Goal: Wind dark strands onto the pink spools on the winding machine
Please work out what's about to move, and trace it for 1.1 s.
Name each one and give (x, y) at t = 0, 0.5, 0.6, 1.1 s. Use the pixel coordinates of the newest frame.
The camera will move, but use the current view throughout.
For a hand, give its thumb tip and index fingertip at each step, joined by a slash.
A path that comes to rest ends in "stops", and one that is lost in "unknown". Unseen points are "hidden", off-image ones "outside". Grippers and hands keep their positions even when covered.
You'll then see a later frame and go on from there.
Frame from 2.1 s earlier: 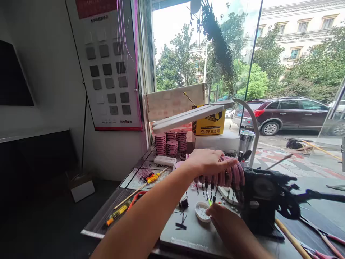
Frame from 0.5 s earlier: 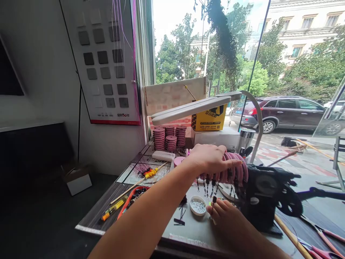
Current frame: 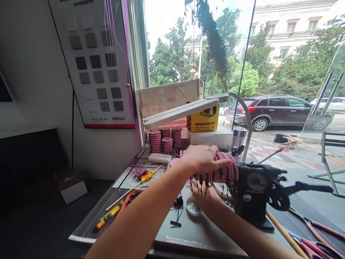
neon green stick tool: (201, 198) (196, 191) stops

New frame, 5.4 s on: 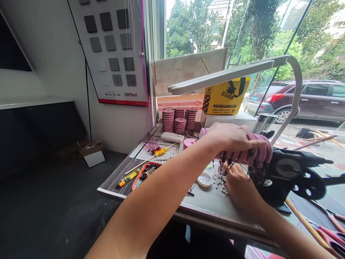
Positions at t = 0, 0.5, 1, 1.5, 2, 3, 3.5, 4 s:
row of pink spools on winding shaft: (243, 150) (241, 149) (242, 149) (239, 149) (234, 147) (227, 145) stops
left hand: (273, 140)/(244, 139) (273, 140)/(243, 138) (271, 140)/(244, 137) (273, 138)/(242, 137) (272, 136)/(241, 134) (265, 132)/(244, 138) (270, 136)/(243, 141) (263, 133)/(240, 140)

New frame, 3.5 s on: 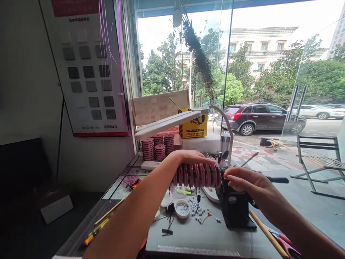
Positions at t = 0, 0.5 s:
right hand: (226, 176)/(222, 179) (228, 184)/(225, 187)

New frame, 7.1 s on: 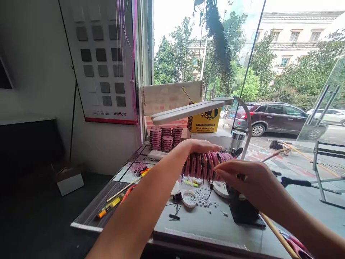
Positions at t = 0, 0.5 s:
left hand: (224, 148)/(217, 152) (220, 158)/(221, 159)
right hand: (217, 172)/(215, 177) (206, 169)/(206, 174)

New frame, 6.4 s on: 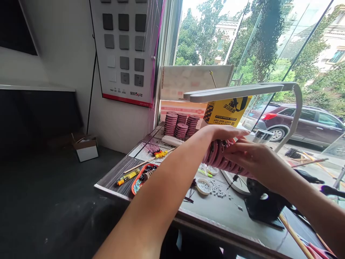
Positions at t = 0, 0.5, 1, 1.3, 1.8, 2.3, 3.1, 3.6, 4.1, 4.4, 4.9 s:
row of pink spools on winding shaft: hidden (228, 157) (226, 157) (225, 158) (221, 155) (223, 153) (233, 158) (236, 158) (237, 156) stops
right hand: (225, 155)/(222, 157) (229, 155)/(224, 156) (222, 155)/(221, 160) (222, 156)/(220, 162) (221, 158)/(222, 164) (225, 164)/(226, 169) (225, 187)/(214, 188) (221, 185)/(212, 186) unknown

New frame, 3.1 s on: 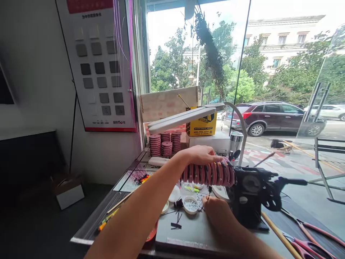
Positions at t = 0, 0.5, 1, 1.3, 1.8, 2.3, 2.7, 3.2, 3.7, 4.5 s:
left hand: (227, 159)/(214, 161) (231, 159)/(214, 159) (221, 164)/(219, 156) (221, 169)/(229, 158) (222, 165)/(228, 156) (222, 165)/(228, 156) (223, 164)/(228, 156) (223, 160)/(226, 154) stops

